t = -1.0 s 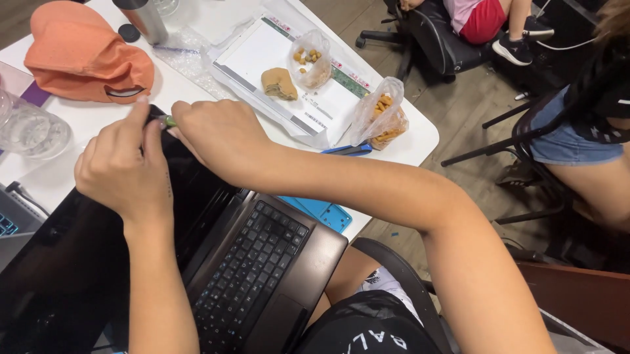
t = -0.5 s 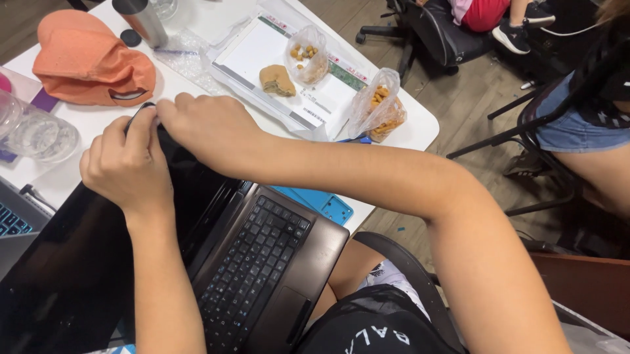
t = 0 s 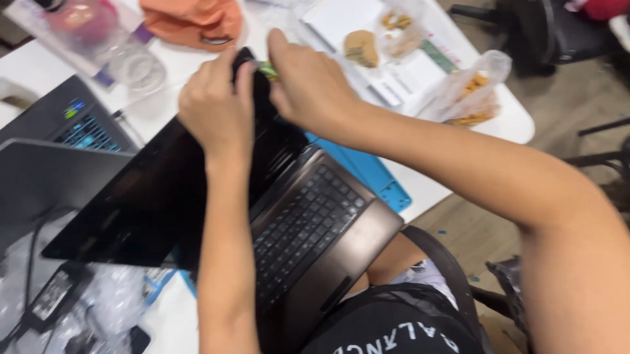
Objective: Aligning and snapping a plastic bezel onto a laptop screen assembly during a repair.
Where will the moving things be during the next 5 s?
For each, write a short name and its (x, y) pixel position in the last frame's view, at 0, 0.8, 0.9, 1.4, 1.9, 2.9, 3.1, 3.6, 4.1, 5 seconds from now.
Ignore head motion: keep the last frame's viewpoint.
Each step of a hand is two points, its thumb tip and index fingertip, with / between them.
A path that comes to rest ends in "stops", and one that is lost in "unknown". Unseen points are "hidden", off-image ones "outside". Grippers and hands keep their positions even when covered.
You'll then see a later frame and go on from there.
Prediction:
left hand: (249, 60)/(234, 48) (254, 67)/(235, 57) (254, 67)/(236, 56) (250, 67)/(234, 56) (254, 73)/(237, 58) (247, 69)/(237, 59) (251, 65)/(238, 58) (255, 77)/(234, 66) (253, 70)/(236, 62) (252, 73)/(246, 63)
right hand: (277, 84)/(280, 56) (304, 79)/(297, 74) (299, 68)/(294, 74) (294, 80)/(291, 74) (273, 85)/(279, 64) (267, 77)/(279, 83) (266, 76)/(289, 75) (279, 77)/(289, 79) (293, 82)/(289, 75) (290, 80)/(294, 76)

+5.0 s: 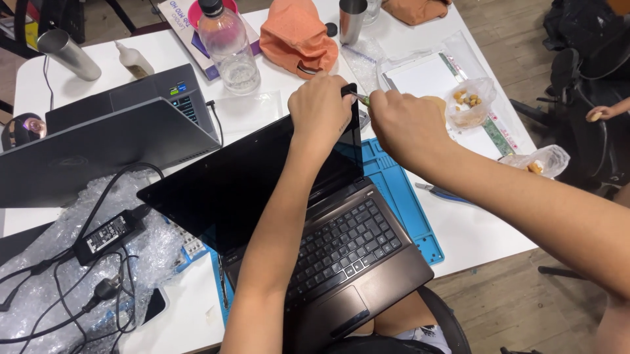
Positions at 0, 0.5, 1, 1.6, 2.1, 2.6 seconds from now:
green-handled screwdriver: (364, 99) (362, 100) (362, 97) (365, 98) (377, 100) (451, 193)
left hand: (348, 99)/(345, 90) (346, 97)/(342, 89) (347, 93)/(341, 97) (350, 93)/(342, 102) (355, 93)/(348, 91) (352, 83)/(341, 97)
right hand: (381, 113)/(385, 110) (378, 112)/(382, 109) (368, 95)/(385, 119) (369, 105)/(384, 118) (374, 101)/(383, 111) (444, 194)/(442, 190)

